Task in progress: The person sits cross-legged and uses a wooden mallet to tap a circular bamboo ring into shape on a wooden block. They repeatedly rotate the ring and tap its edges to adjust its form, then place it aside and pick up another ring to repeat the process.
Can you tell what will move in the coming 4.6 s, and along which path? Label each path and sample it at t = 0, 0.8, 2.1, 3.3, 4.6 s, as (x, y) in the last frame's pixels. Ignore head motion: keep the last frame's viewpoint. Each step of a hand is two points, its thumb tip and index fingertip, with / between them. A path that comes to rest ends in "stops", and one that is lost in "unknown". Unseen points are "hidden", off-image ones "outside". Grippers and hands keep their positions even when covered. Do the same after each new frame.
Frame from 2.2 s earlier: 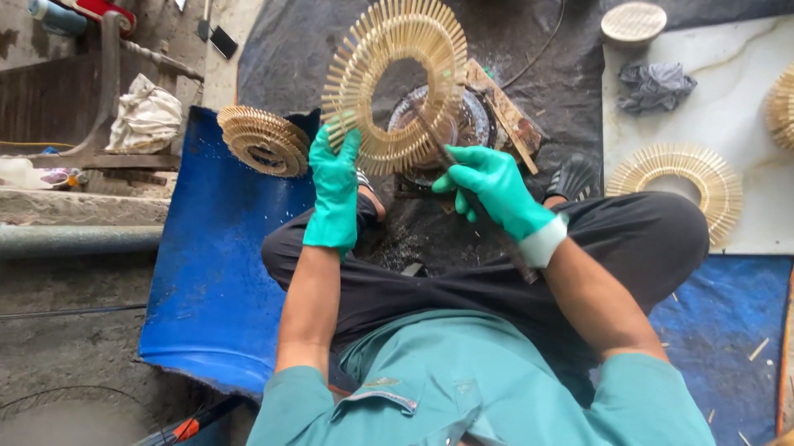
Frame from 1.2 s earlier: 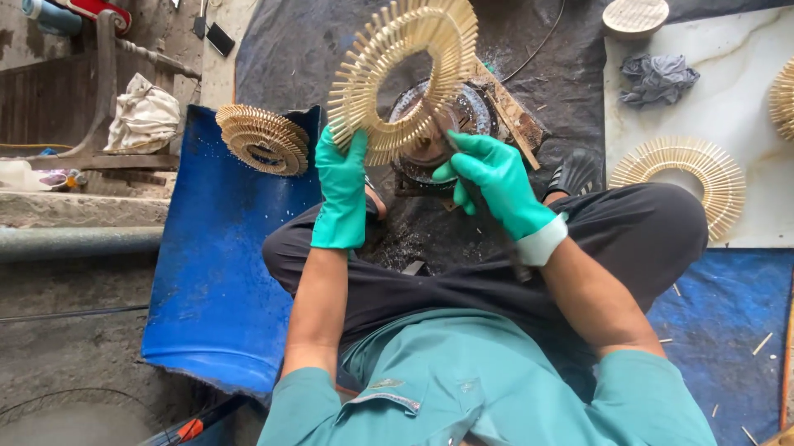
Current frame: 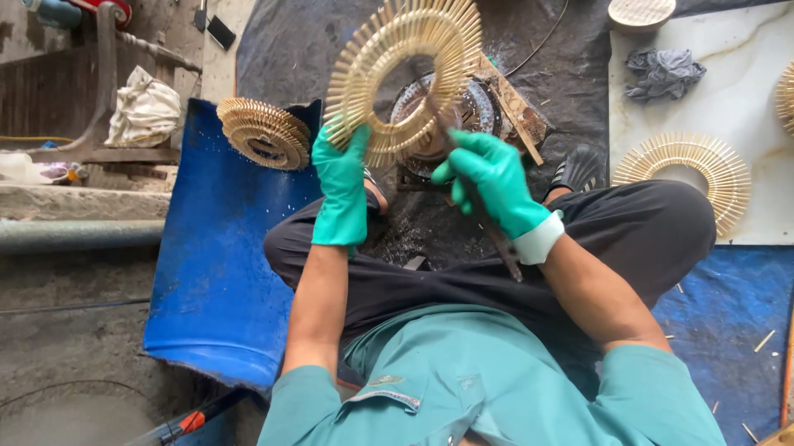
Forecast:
spoked bamboo ring: (403, 79) (422, 83) (407, 89) (412, 89) (401, 100)
long dark flat metal bar tool: (466, 178) (469, 181) (468, 183) (464, 196) (462, 185)
left hand: (368, 128)/(358, 112) (382, 133)/(370, 111) (367, 141)/(358, 126) (367, 138)/(354, 120) (369, 147)/(355, 132)
right hand: (456, 155)/(447, 136) (455, 161)/(442, 150) (455, 162)/(444, 149) (446, 177)/(432, 166) (453, 166)/(443, 155)

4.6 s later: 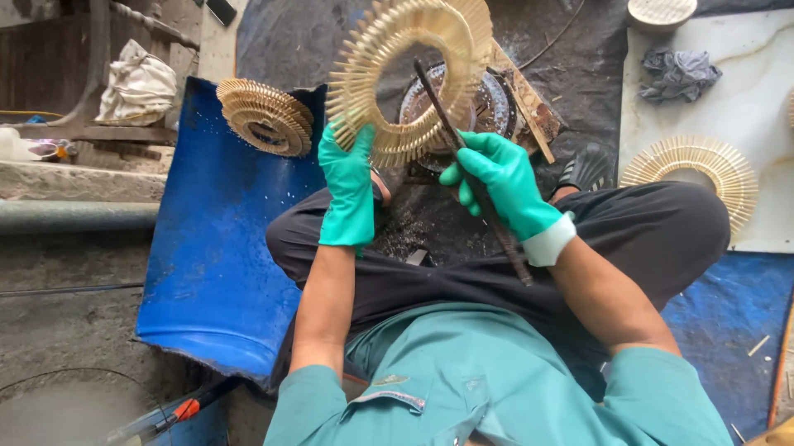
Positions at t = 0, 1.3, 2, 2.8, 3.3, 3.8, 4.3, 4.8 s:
spoked bamboo ring: (409, 79) (416, 89) (426, 125) (435, 132) (433, 128) (436, 132) (451, 140) (432, 142)
long dark flat metal bar tool: (471, 171) (480, 194) (516, 129) (500, 111) (506, 117) (506, 126) (545, 132) (479, 114)
left hand: (374, 128)/(360, 111) (376, 137)/(364, 122) (413, 176)/(420, 157) (401, 166)/(390, 155) (396, 157)/(382, 146) (452, 165)/(436, 121) (402, 136)/(400, 124) (420, 129)/(414, 124)
right hand: (464, 151)/(453, 139) (461, 180)/(449, 166) (498, 109)/(501, 122) (474, 119)/(488, 123) (475, 119)/(489, 122) (480, 121)/(495, 124) (532, 129)/(543, 130) (445, 100)/(455, 92)

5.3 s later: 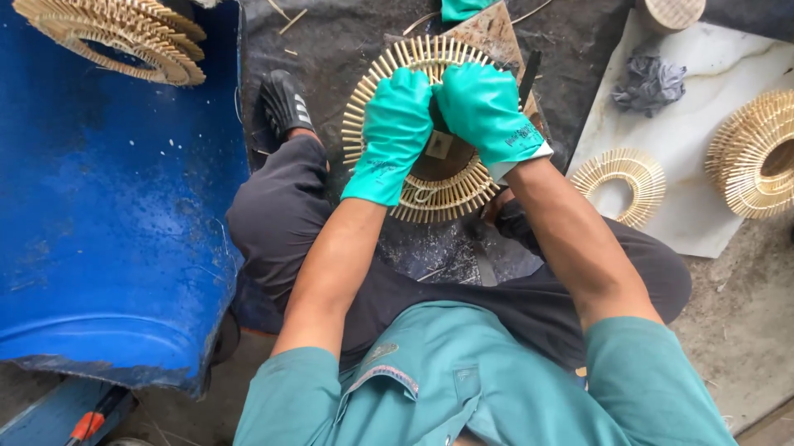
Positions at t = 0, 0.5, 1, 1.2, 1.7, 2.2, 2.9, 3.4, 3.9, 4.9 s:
spoked bamboo ring: (431, 129) (427, 106) (441, 106) (444, 101) (445, 99) (442, 108) (443, 118) (449, 115) (447, 109) (437, 106)
long dark flat metal bar tool: (509, 126) (499, 126) (502, 150) (554, 159) (532, 228) (528, 240) (527, 250) (527, 244) (513, 241) (520, 225)
left hand: (421, 92)/(417, 89) (451, 150)/(423, 93) (447, 151)/(448, 94) (438, 148)/(459, 103) (451, 140)/(441, 72) (450, 143)/(443, 74) (440, 154)/(455, 89) (445, 158)/(462, 100) (454, 154)/(468, 102) (444, 142)/(433, 74)
right hand: (442, 88)/(457, 91) (516, 134)/(527, 143) (496, 150)/(512, 151) (544, 155)/(558, 149) (544, 204)/(553, 173) (530, 224)/(530, 198) (529, 227)/(530, 200) (533, 231)/(542, 201) (527, 232)/(534, 208) (533, 213)/(535, 183)

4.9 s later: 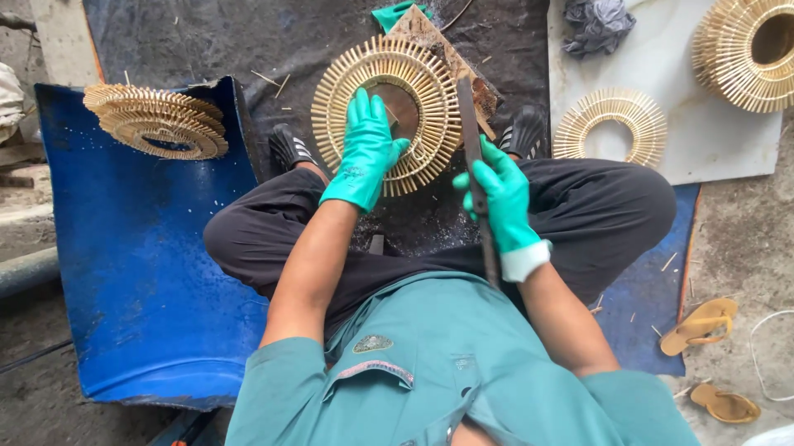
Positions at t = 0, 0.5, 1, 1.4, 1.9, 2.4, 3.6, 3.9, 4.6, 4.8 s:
spoked bamboo ring: (386, 115) (389, 113) (387, 107) (391, 113) (387, 109) (383, 115) (380, 98) (387, 96) (392, 104) (393, 105)
long dark flat metal bar tool: (478, 181) (490, 184) (499, 186) (503, 194) (498, 187) (492, 214) (609, 167) (518, 180) (518, 194) (519, 193)
left hand: (405, 142)/(371, 92) (404, 146)/(379, 92) (401, 146)/(382, 90) (397, 153)/(393, 95) (405, 146)/(393, 93) (407, 141)/(383, 90) (403, 125)/(371, 72) (398, 129)/(396, 71) (401, 143)/(410, 94) (407, 144)/(392, 86)
right hand: (478, 164)/(479, 140) (487, 169)/(488, 146) (509, 171)/(506, 148) (498, 178)/(491, 156) (505, 172)/(501, 151) (486, 190)/(478, 170) (528, 160)/(523, 136) (455, 163)/(456, 142) (461, 172)/(464, 151) (465, 173)/(465, 153)

